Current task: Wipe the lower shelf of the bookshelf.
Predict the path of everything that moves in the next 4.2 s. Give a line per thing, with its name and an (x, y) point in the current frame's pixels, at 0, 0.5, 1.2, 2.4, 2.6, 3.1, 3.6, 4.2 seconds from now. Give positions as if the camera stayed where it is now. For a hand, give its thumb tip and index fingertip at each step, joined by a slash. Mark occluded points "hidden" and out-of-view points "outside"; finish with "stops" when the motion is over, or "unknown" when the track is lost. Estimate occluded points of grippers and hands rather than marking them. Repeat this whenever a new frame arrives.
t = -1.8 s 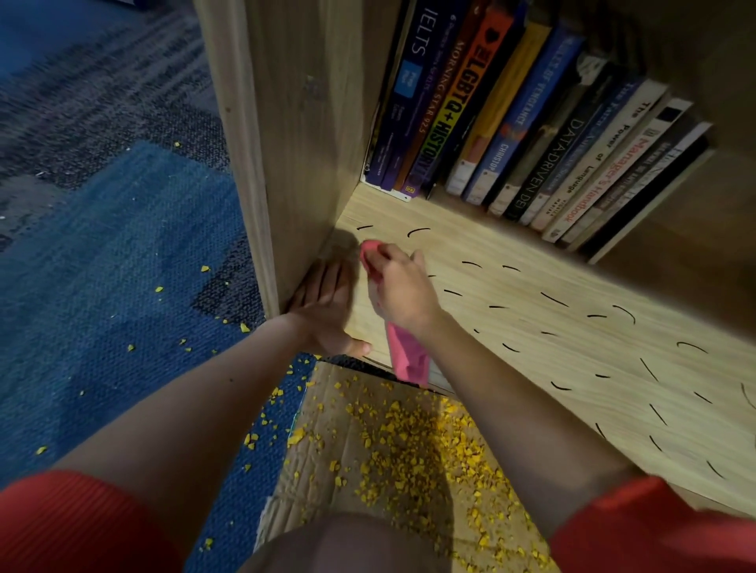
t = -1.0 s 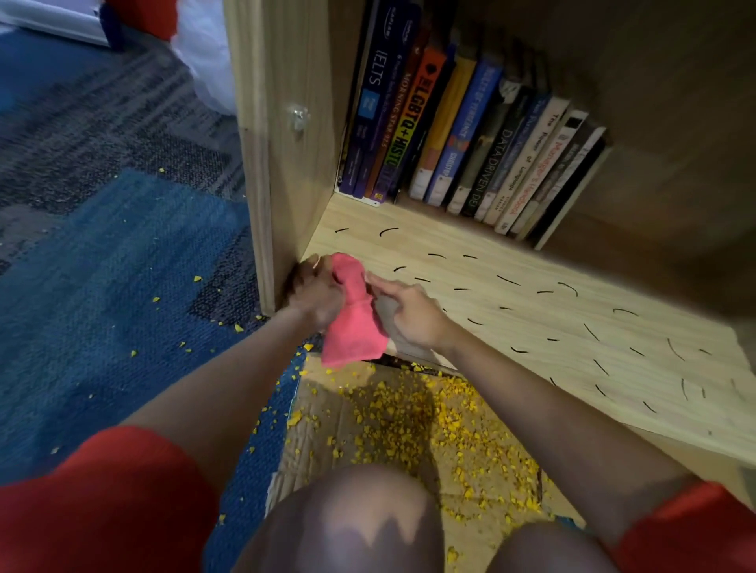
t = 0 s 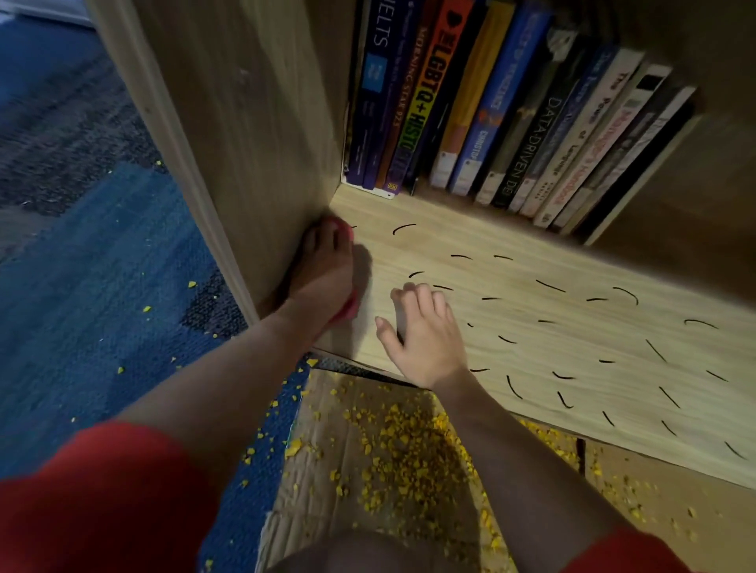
pink cleaning cloth: (348, 307) (351, 312) (346, 279) (357, 288) (348, 277) (385, 243) (355, 287) (371, 287)
left hand: (347, 258)/(342, 235) (355, 262)/(366, 225) (349, 224)/(358, 222) (372, 244)/(394, 229) (361, 229)/(386, 207) (362, 249)/(398, 221) (375, 239)/(415, 222) (394, 246)/(416, 232)
right hand: (380, 316)/(394, 296) (382, 317)/(396, 291) (383, 315)/(396, 293) (383, 314)/(396, 295) (384, 315)/(396, 296) (394, 305)/(453, 257) (404, 328)/(453, 262) (402, 329)/(452, 262)

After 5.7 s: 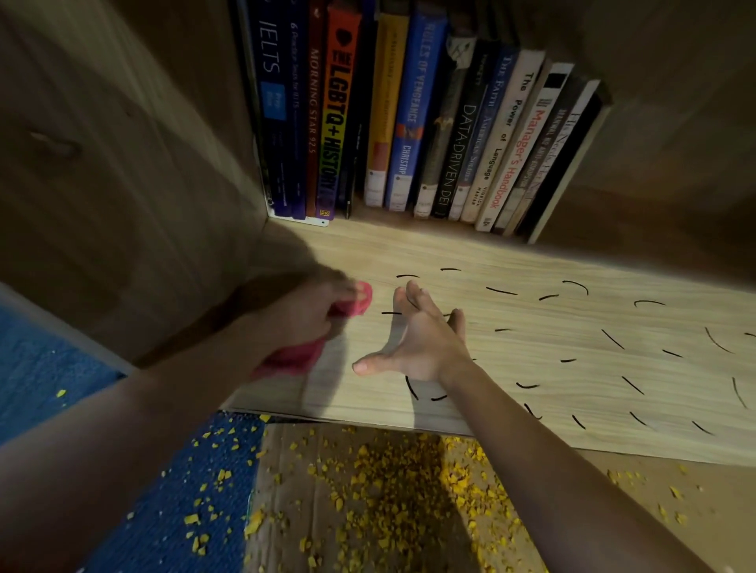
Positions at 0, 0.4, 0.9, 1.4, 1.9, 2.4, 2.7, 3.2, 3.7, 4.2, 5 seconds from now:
pink cleaning cloth: (302, 353) (293, 373) (297, 359) (310, 355) (312, 358) (326, 355) (304, 378) (303, 370) (290, 320) (295, 373) (355, 425)
left hand: (330, 310)/(363, 288) (327, 328)/(360, 303) (332, 311)/(361, 296) (332, 300)/(375, 274) (334, 307)/(366, 283) (337, 306)/(376, 277) (323, 325)/(363, 294) (327, 315)/(360, 284) (290, 264)/(310, 243) (302, 323)/(346, 283) (341, 395)/(350, 359)
right hand: (353, 366)/(398, 282) (354, 368)/(398, 285) (354, 368)/(398, 285) (354, 367)/(398, 286) (354, 366)/(397, 286) (354, 367)/(398, 284) (354, 366)/(398, 284) (354, 367)/(398, 284) (355, 366)/(397, 284) (362, 364)/(397, 294) (397, 420)/(384, 375)

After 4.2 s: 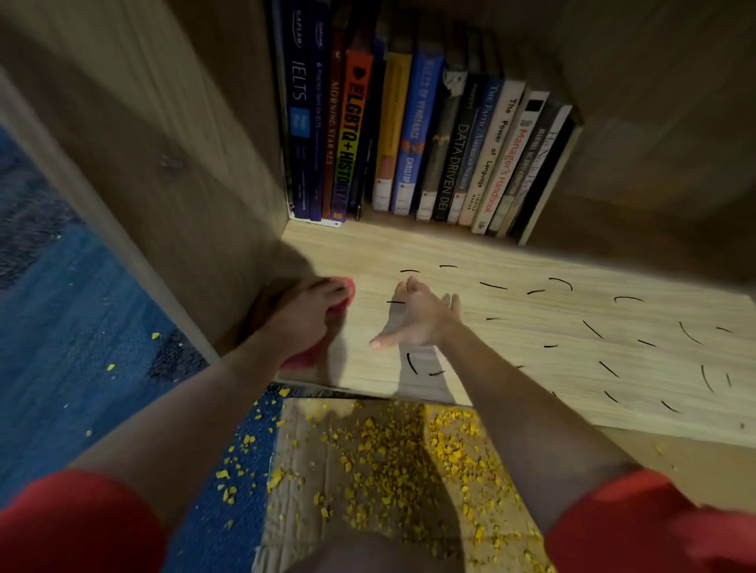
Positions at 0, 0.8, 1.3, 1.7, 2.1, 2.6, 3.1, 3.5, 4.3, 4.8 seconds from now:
pink cleaning cloth: (312, 352) (363, 395) (360, 388) (381, 379) (402, 382) (409, 364) (396, 379) (399, 379) (426, 397) (441, 382)
left hand: (318, 309)/(356, 276) (352, 369)/(359, 340) (343, 371)/(357, 362) (351, 380)/(346, 350) (345, 387)/(344, 331) (342, 384)/(347, 331) (346, 387)/(346, 334) (345, 389)/(346, 333) (341, 382)/(343, 337) (340, 377)/(345, 337)
right hand: (370, 345)/(400, 287) (399, 387)/(389, 352) (355, 394)/(369, 364) (396, 404)/(381, 355) (416, 403)/(407, 355) (419, 383)/(410, 344) (412, 401)/(398, 358) (416, 401)/(403, 357) (440, 414)/(428, 369) (453, 399)/(443, 364)

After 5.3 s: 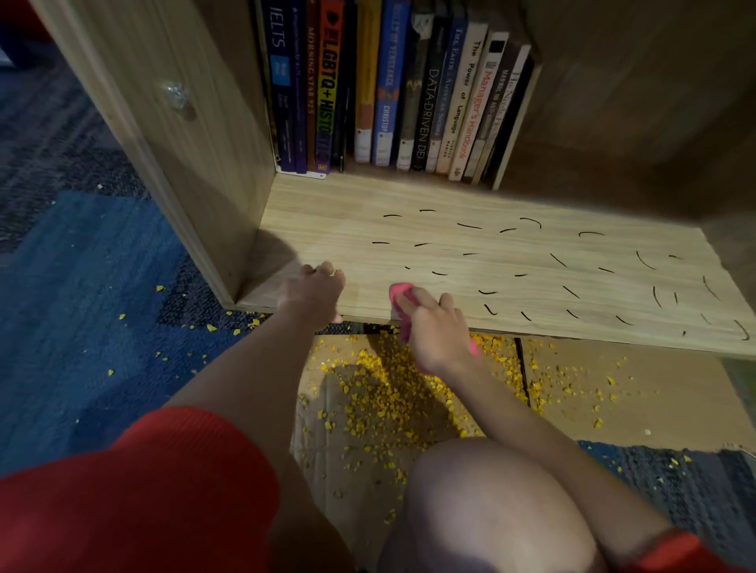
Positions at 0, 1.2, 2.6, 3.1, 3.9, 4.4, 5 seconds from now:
pink cleaning cloth: (402, 305) (438, 329) (421, 311) (416, 271) (401, 279) (407, 296) (407, 271)
left hand: (341, 316)/(338, 270) (392, 337)/(395, 299) (380, 298)/(382, 266) (385, 301)/(366, 257) stops
right hand: (414, 320)/(399, 291) (443, 346)/(434, 310) (430, 325)/(416, 295) (420, 278)/(418, 261) (410, 295)/(401, 264) (419, 305)/(406, 276) (414, 283)/(409, 262)

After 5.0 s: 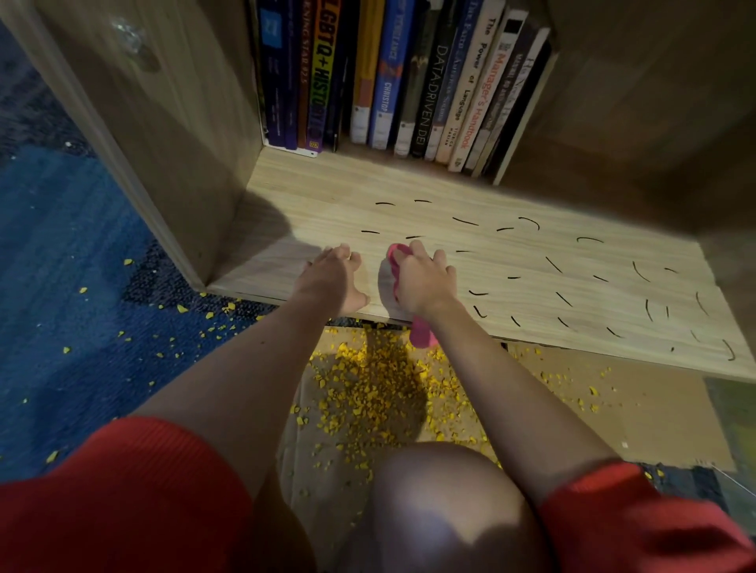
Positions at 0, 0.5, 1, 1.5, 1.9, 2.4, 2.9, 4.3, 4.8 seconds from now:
pink cleaning cloth: (396, 265) (424, 267) (404, 283) (406, 289) (407, 289) (423, 276) (420, 278) (384, 262) (366, 239)
left hand: (369, 293)/(354, 244) (369, 294)/(354, 245) (365, 294)/(354, 246) (366, 294)/(355, 247) (367, 294)/(357, 248) (366, 293)/(356, 247) (367, 294)/(357, 247) (358, 289)/(341, 226) (357, 288)/(334, 220)
right hand: (402, 278)/(399, 255) (429, 283)/(426, 258) (414, 299)/(408, 267) (417, 305)/(409, 271) (418, 304)/(411, 271) (427, 294)/(428, 264) (422, 299)/(424, 262) (383, 265)/(379, 242) (361, 242)/(361, 221)

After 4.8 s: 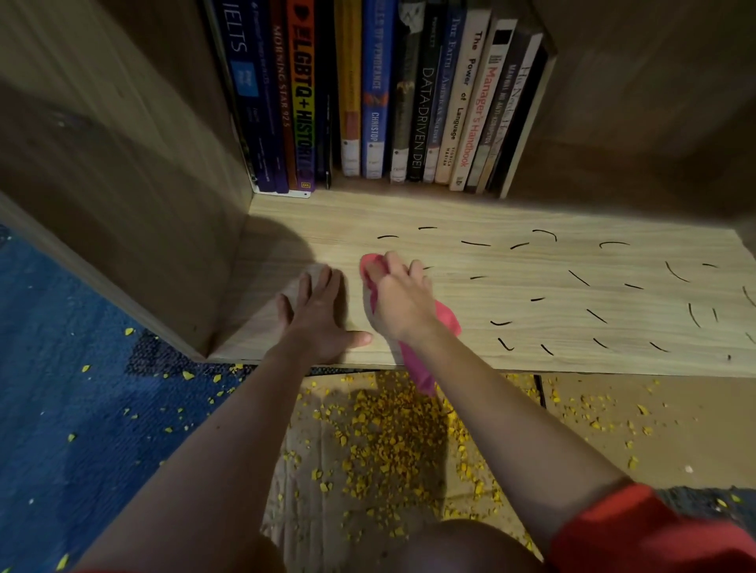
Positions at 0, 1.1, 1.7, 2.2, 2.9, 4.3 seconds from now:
pink cleaning cloth: (372, 279) (375, 270) (375, 300) (376, 263) (384, 277) (397, 296)
left hand: (369, 333)/(335, 262) (370, 332)/(334, 263) (370, 333)/(335, 263) (371, 332)/(335, 262) (371, 333)/(334, 262) (401, 334)/(368, 266)
right hand: (367, 284)/(365, 260) (372, 274)/(374, 259) (375, 306)/(364, 278) (377, 268)/(374, 250) (383, 281)/(379, 260) (403, 322)/(398, 273)

